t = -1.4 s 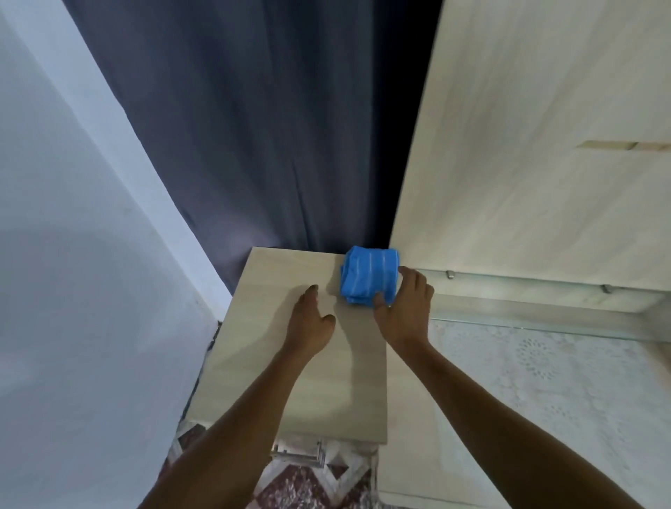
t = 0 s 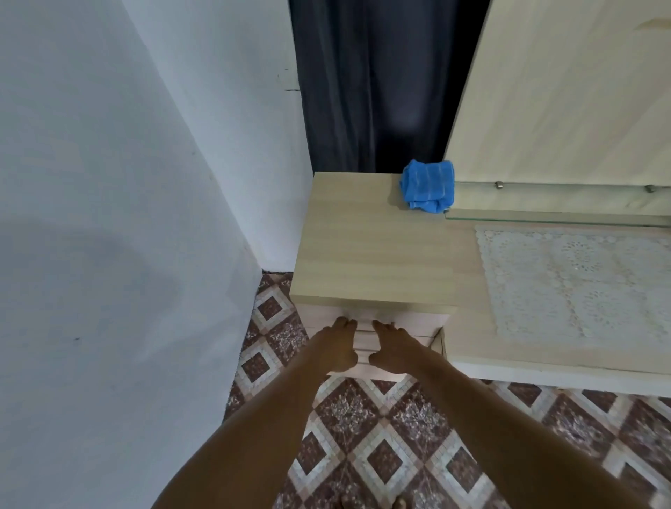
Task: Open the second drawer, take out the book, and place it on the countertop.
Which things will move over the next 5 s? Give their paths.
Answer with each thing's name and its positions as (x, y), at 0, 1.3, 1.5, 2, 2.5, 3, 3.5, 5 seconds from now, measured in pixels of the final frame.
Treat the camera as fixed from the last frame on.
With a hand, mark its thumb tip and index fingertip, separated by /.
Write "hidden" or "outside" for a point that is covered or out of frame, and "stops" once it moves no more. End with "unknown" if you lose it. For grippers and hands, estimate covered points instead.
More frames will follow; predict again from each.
light wooden drawer with metal handle: (366, 323) (367, 422) (368, 425) (366, 435) stops
small stack of yellow-covered books: hidden (371, 363) (371, 363) (371, 363) (371, 360) (368, 358) (380, 361) (377, 243)
left hand: (348, 350)/(351, 320) (343, 471)/(333, 468) (345, 475)/(330, 472) (353, 442)/(343, 448) (356, 370)/(355, 373) (357, 350)/(345, 360) (367, 350)/(363, 359) (366, 237)/(352, 253)
right hand: (374, 355)/(376, 320) (376, 477)/(377, 473) (371, 487)/(373, 472) (381, 424)/(383, 429) (379, 372)/(383, 376) (374, 365)/(386, 367) (385, 363)/(396, 374) (379, 241)/(398, 247)

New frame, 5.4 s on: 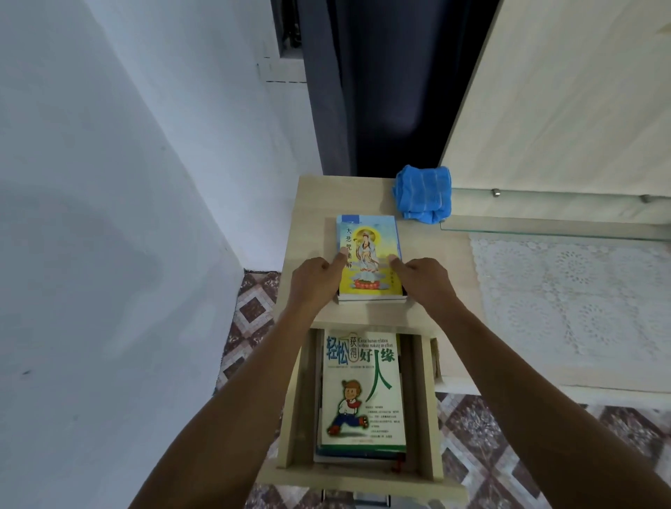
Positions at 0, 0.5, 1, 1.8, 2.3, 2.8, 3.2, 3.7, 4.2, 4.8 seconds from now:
large book stack with white and green cartoon cover: (362, 395) (366, 378) (366, 378) (370, 382) (365, 377) (362, 398) (365, 385) (375, 310) (377, 234) (370, 244)
left hand: (343, 248)/(332, 286) (335, 375)/(329, 365) (349, 390)/(332, 396) (348, 384)/(346, 399) (350, 374)/(326, 374) (342, 419)/(307, 404) (338, 411)/(318, 399) (348, 305)/(325, 302) (362, 224)/(340, 236) (356, 235)/(327, 236)
right hand: (392, 255)/(405, 287) (385, 376)/(390, 369) (363, 384)/(384, 393) (372, 379)/(376, 387) (367, 377)/(384, 398) (366, 419)/(390, 434) (365, 410)/(399, 429) (390, 311)/(408, 341) (395, 225)/(405, 244) (391, 228)/(403, 255)

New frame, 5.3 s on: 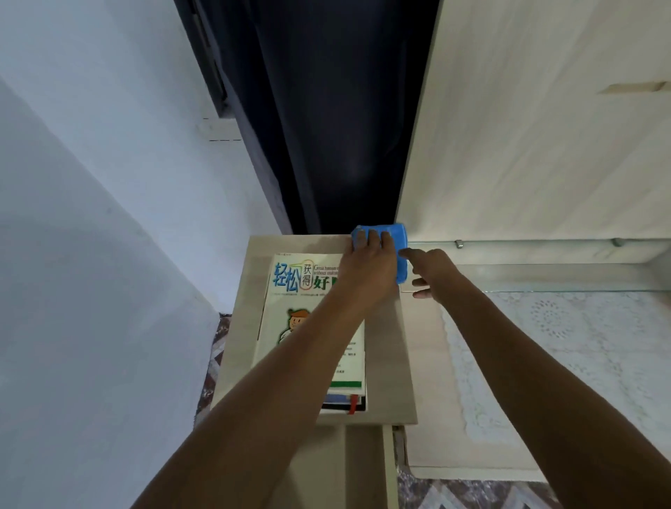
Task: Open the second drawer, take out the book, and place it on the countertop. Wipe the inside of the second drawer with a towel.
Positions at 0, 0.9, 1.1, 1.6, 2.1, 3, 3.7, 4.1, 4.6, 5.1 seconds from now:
blue striped towel: (386, 244) (443, 283) (445, 316) (369, 491) (291, 444) (369, 421) outside outside (292, 469) (309, 421)
left hand: (393, 279)/(382, 229) (448, 331)/(447, 268) (439, 374)/(447, 301) outside/(365, 485) (287, 488)/(278, 440) (369, 429)/(367, 417) outside outside (271, 502)/(284, 481) (292, 449)/(308, 395)
right hand: (399, 252)/(407, 262) (448, 294)/(434, 286) (450, 325)/(428, 315) (418, 460)/(423, 493) (381, 474)/(382, 476) (385, 451)/(381, 459) (383, 472)/(383, 487) (391, 506)/(385, 493) (388, 506)/(392, 504) (388, 504)/(393, 495)

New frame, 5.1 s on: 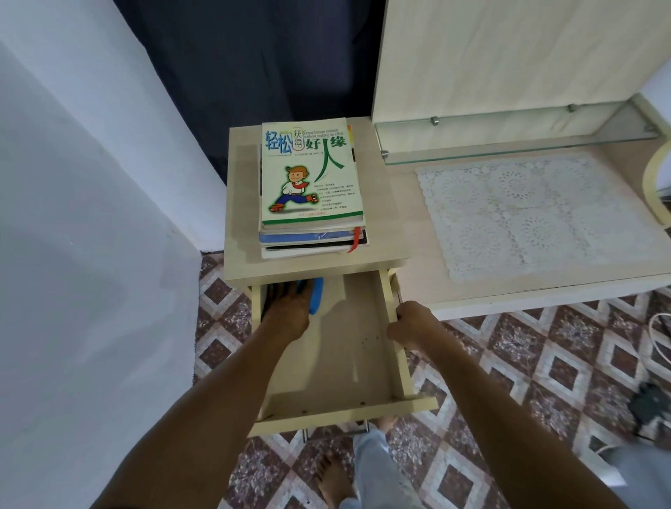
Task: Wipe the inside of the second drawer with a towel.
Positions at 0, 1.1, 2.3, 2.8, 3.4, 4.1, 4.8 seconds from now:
blue striped towel: (311, 295) (354, 307) (365, 366) (400, 265) (417, 171) (394, 137) (398, 127)
left hand: (300, 314)/(309, 269) (326, 317)/(364, 303) (370, 364)/(371, 348) (417, 311)/(411, 267) (431, 168)/(407, 147) (400, 145)/(383, 121) (344, 89)/(346, 57)
right hand: (391, 329)/(393, 325) (394, 335)/(391, 319) (392, 335)/(397, 340) (398, 263)/(393, 275) (435, 166)/(419, 164) (406, 129)/(416, 134) (375, 130)/(382, 129)

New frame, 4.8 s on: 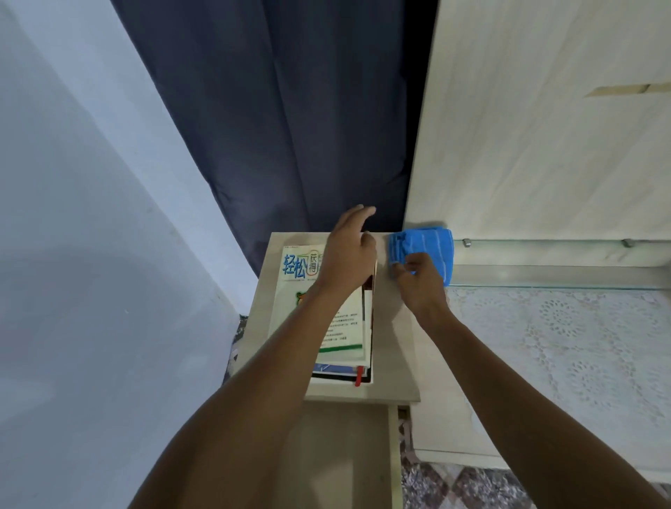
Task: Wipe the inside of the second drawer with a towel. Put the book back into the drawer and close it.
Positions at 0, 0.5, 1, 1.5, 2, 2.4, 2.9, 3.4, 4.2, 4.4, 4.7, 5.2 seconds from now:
small stack of yellow-covered books: hidden hidden hidden (330, 320) (330, 320) (330, 320) (330, 320) (330, 320) (327, 320) (330, 318) (329, 326) (323, 414)
large book stack with white and green cartoon cover: (323, 313) (321, 312) (321, 371) outside outside (317, 487) (318, 483) (318, 498) outside stops
left hand: (364, 231)/(370, 204) (303, 292)/(299, 300) (304, 364)/(294, 355) outside/(295, 504) (295, 503)/(288, 495) (301, 444)/(297, 446) (308, 463)/(303, 470) outside/(292, 494) (301, 337)/(291, 347) (316, 327)/(293, 322) (318, 345)/(296, 340) (314, 458)/(302, 431)
right hand: (395, 262)/(403, 259) (340, 300)/(352, 316) (344, 369)/(364, 357) outside outside/(346, 503) (349, 458)/(350, 458) (344, 467)/(346, 480) (345, 494)/(345, 506) (354, 330)/(365, 335) (342, 330)/(361, 325) (349, 358)/(351, 354) (318, 444)/(348, 419)

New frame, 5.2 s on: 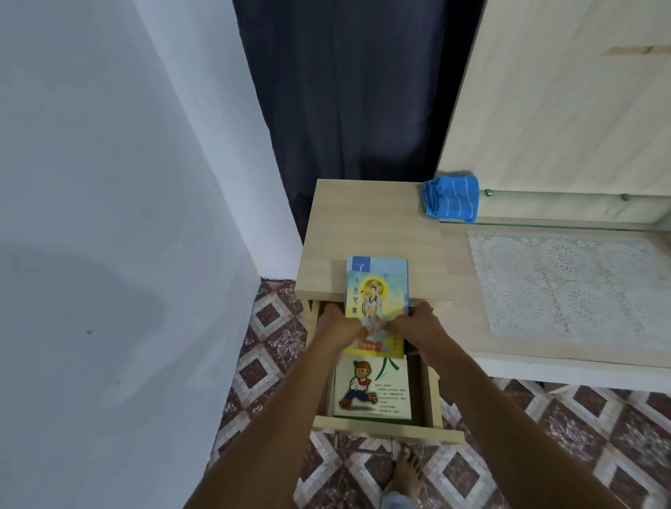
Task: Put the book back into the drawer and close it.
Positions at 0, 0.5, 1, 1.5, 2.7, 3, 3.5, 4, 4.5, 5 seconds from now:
light wooden drawer with metal handle: (373, 425) (373, 425) (373, 425) (368, 428) (367, 330) (369, 312) (373, 295) (400, 283) stops
small stack of yellow-covered books: (375, 305) (368, 364) (369, 373) (370, 372) (370, 372) hidden hidden hidden hidden hidden
left hand: (372, 330)/(358, 318) (358, 389)/(346, 381) (361, 395)/(344, 397) (349, 455)/(341, 425) (335, 335)/(346, 280) (331, 324)/(344, 286) (341, 318)/(345, 288) (368, 282)/(359, 275) (385, 279)/(380, 273) (367, 353)/(369, 339)
right hand: (375, 321)/(393, 315) (382, 384)/(391, 379) (378, 393)/(396, 395) (381, 448)/(388, 414) (401, 334)/(394, 278) (408, 335)/(398, 290) (402, 321)/(398, 281) (379, 287)/(387, 256) (414, 281)/(419, 257) (406, 348)/(401, 334)

